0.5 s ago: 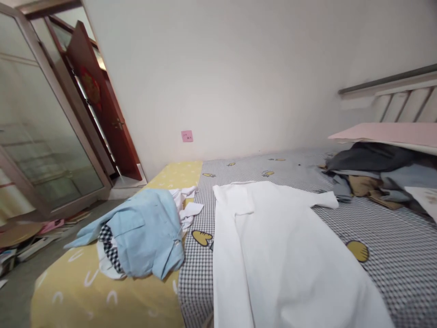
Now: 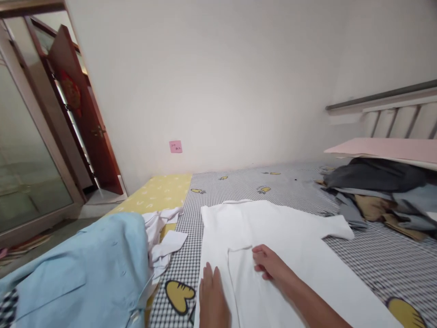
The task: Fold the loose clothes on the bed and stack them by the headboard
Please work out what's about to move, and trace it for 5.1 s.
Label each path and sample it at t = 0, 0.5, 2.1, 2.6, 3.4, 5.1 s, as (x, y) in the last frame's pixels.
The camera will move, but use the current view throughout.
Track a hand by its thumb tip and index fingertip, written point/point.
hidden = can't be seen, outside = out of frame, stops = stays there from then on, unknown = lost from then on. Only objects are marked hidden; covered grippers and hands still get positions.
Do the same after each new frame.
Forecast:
white shirt: (277, 278) (257, 248) (250, 249) (250, 249) (257, 254) outside
left hand: (210, 294)/(215, 269) (212, 248)/(212, 233) (219, 249)/(218, 232) (213, 243)/(215, 229) (212, 243)/(215, 230) outside
right hand: (253, 255)/(256, 253) (238, 212)/(244, 214) (213, 202)/(216, 196) (269, 243)/(262, 228) (286, 201)/(286, 206) unknown

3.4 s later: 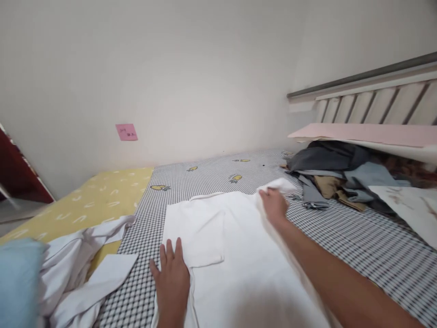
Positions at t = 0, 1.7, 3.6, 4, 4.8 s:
white shirt: (232, 273) hidden hidden outside (211, 299)
left hand: (173, 263)/(178, 241) outside unknown

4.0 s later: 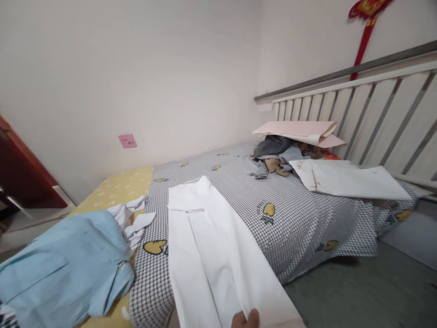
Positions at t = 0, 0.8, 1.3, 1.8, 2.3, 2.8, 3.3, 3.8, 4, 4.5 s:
white shirt: (206, 244) (203, 240) (203, 240) (203, 240) (203, 240) (203, 240) (203, 240) (203, 240) (203, 240) (222, 253)

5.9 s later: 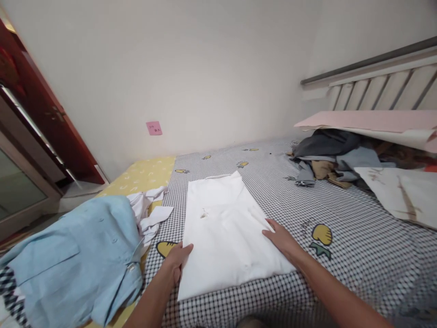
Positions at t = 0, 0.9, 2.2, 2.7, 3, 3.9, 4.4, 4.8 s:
white shirt: (227, 237) (226, 233) (226, 233) (226, 233) (226, 233) (227, 314) (223, 251) (226, 244)
left hand: (195, 244)/(193, 241) (212, 238)/(211, 226) unknown
right hand: (265, 228)/(263, 215) (240, 235)/(237, 221) unknown

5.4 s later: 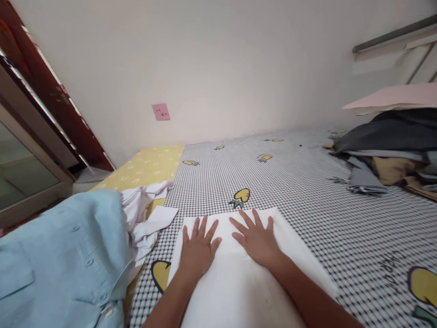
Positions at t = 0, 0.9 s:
left hand: (221, 235)/(220, 219) (201, 271)/(208, 252)
right hand: (233, 230)/(230, 217) (310, 248)/(303, 225)

